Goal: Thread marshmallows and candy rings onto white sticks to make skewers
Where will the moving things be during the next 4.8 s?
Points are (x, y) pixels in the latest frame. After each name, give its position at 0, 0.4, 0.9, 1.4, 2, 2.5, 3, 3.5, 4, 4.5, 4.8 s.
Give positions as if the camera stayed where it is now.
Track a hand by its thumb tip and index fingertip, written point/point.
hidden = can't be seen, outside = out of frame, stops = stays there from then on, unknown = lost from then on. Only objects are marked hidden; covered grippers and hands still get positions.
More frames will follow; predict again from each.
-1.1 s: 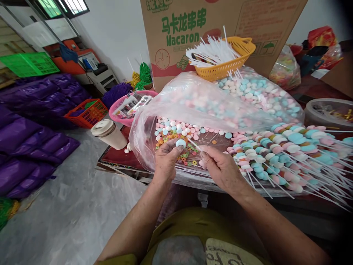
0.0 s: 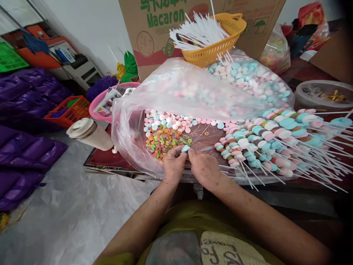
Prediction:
white skewer stick: (190, 151) (208, 146) (199, 151) (198, 157) (198, 153) (197, 157) (197, 155) (187, 123) (188, 128) (195, 134) (194, 154)
blue marshmallow: (185, 149) (209, 147) (202, 152) (199, 158) (200, 154) (198, 157) (198, 156) (187, 121) (187, 127) (194, 132) (196, 155)
left hand: (187, 152)/(186, 146) (192, 151)/(193, 141) (189, 142)/(186, 142) (196, 150)/(192, 150) (188, 141)/(186, 142) (187, 144)/(185, 143) (190, 149)/(191, 146) (167, 126)/(169, 124) (186, 142)/(184, 137) (186, 144)/(183, 137) (180, 142)/(176, 135)
right hand: (195, 159)/(192, 159) (206, 156)/(206, 161) (209, 159)/(210, 167) (208, 167)/(206, 170) (208, 162)/(206, 168) (205, 166)/(202, 170) (204, 165)/(203, 170) (188, 127)/(187, 127) (188, 136)/(188, 142) (193, 146)/(191, 148) (205, 166)/(203, 172)

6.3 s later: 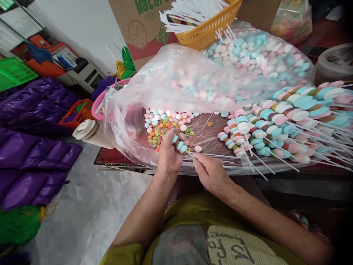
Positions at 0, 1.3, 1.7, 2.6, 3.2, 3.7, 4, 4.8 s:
white skewer stick: (184, 149) (202, 146) (200, 143) (228, 137) (208, 148) (204, 154) (203, 153) (203, 127)
blue marshmallow: (182, 147) (207, 148) (205, 147) (232, 141) (215, 153) (206, 158) (206, 157) (206, 131)
blue and white marshmallow: (175, 140) (199, 145) (198, 143) (225, 135) (207, 148) (201, 152) (203, 151) (202, 123)
left hand: (173, 128)/(178, 133) (183, 134)/(181, 132) (187, 137)/(186, 134) (212, 122)/(213, 118) (195, 135)/(191, 136) (196, 137)/(196, 140) (202, 141)/(202, 148) (198, 139)/(196, 136)
right hand: (193, 160)/(188, 162) (213, 155)/(212, 162) (212, 155)/(210, 162) (234, 149)/(238, 162) (221, 161)/(223, 172) (213, 167)/(213, 177) (210, 165)/(205, 168) (198, 139)/(203, 142)

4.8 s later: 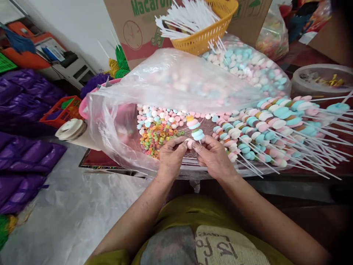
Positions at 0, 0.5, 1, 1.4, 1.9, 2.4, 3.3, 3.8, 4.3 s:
white skewer stick: (196, 131) (199, 129) (195, 151) (196, 151) (191, 153) (185, 149) (190, 145) (193, 143) hidden
blue marshmallow: (198, 135) (201, 134) (202, 156) (202, 156) (196, 158) (189, 155) hidden hidden hidden
blue and white marshmallow: (195, 127) (198, 125) (193, 149) (193, 149) (189, 151) (184, 146) hidden hidden hidden
pink and white marshmallow: (190, 144) (190, 143) (179, 139) (182, 141) (181, 143) (177, 139) hidden hidden hidden
left hand: (190, 142)/(189, 140) (196, 150)/(189, 140) (181, 141)/(178, 134) (183, 145)/(181, 137) (181, 148)/(182, 142) (178, 126)/(180, 135) (184, 159)/(184, 163) (176, 138)/(176, 140) (172, 122)/(174, 118)
right hand: (190, 143)/(195, 145) (192, 140)/(198, 146) (208, 164)/(209, 174) (206, 165)/(206, 173) (202, 167)/(200, 172) (193, 162)/(195, 172) (208, 158)/(206, 161) (201, 147)/(198, 149) (173, 119)/(175, 116)

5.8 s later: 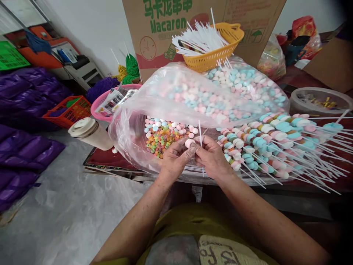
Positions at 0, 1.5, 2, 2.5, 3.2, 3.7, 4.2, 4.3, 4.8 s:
white skewer stick: (201, 144) (212, 156) (201, 147) (196, 155) (199, 161) (199, 156) (193, 154) (192, 155) (200, 151)
pink marshmallow: (190, 144) (190, 154) (185, 150) (186, 148) (195, 159) (196, 154) (197, 156) (195, 157) (204, 154)
green candy ring: hidden hidden hidden hidden hidden hidden hidden (182, 147) (196, 146)
left hand: (194, 147)/(192, 139) (193, 156)/(191, 153) (185, 151)/(183, 156) (191, 150)/(187, 144) (195, 163)/(198, 157) (195, 159)/(196, 148) (183, 145)/(181, 145) (184, 146)/(181, 146) (186, 146)/(188, 149)
right hand: (191, 143)/(192, 145) (213, 136)/(213, 132) (211, 153)/(205, 142) (215, 171)/(202, 156) (209, 171)/(203, 165) (205, 159)/(202, 162) (202, 160)/(203, 167) (203, 163)/(202, 168) (205, 159)/(206, 167)

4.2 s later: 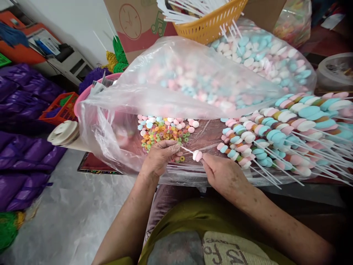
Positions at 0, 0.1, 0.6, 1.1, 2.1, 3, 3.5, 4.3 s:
white skewer stick: (193, 153) (192, 155) (202, 149) (199, 155) (201, 153) (206, 133) (201, 140) (200, 162)
pink marshmallow: (197, 156) (196, 157) (206, 153) (203, 158) (204, 155) (207, 134) (201, 141) (204, 165)
pale pink marshmallow: hidden hidden hidden hidden hidden (197, 140) (191, 151) (187, 153)
green candy ring: hidden (179, 148) (196, 144) (193, 151) (195, 148) (205, 128) (200, 134) (198, 160)
left hand: (180, 146)/(179, 144) (181, 148)/(178, 146) (185, 145)/(187, 147) (176, 150)/(179, 147) (197, 151)/(194, 146) (193, 138)/(191, 138) (196, 158)/(194, 146) (185, 159)/(188, 148)
right hand: (204, 161)/(206, 167) (205, 164)/(205, 169) (207, 159)/(209, 168) (209, 163)/(209, 169) (215, 162)/(210, 165) (199, 138)/(196, 136) (194, 147)/(193, 146) (217, 177)/(212, 178)

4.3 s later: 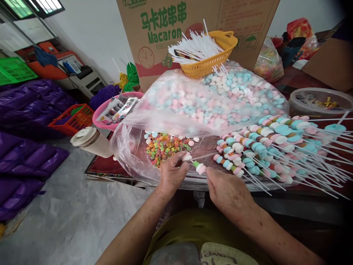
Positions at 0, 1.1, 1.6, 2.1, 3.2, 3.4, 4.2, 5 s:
white skewer stick: (198, 166) (184, 169) (210, 158) (207, 164) (210, 162) (204, 163) (212, 153) (218, 160)
pink marshmallow: (201, 169) (186, 173) (214, 162) (212, 169) (214, 167) (208, 167) (215, 156) (220, 164)
pale pink marshmallow: (187, 158) (181, 163) (206, 155) (203, 162) (206, 159) (200, 159) (208, 149) (215, 156)
green candy ring: (196, 165) hidden (210, 159) (207, 165) (211, 163) (204, 163) (211, 152) hidden
left hand: (186, 163)/(188, 154) (179, 147)/(179, 159) (192, 148)/(192, 148) (188, 152)/(189, 152) (196, 151)/(197, 151) (197, 154)/(195, 153) (205, 140)/(203, 139) (206, 160)/(207, 164)
right hand: (213, 179)/(208, 181) (191, 180)/(185, 179) (214, 166)/(219, 175) (215, 173)/(217, 181) (219, 171)/(218, 179) (215, 174)/(213, 178) (214, 163)/(218, 172) (213, 169)/(209, 168)

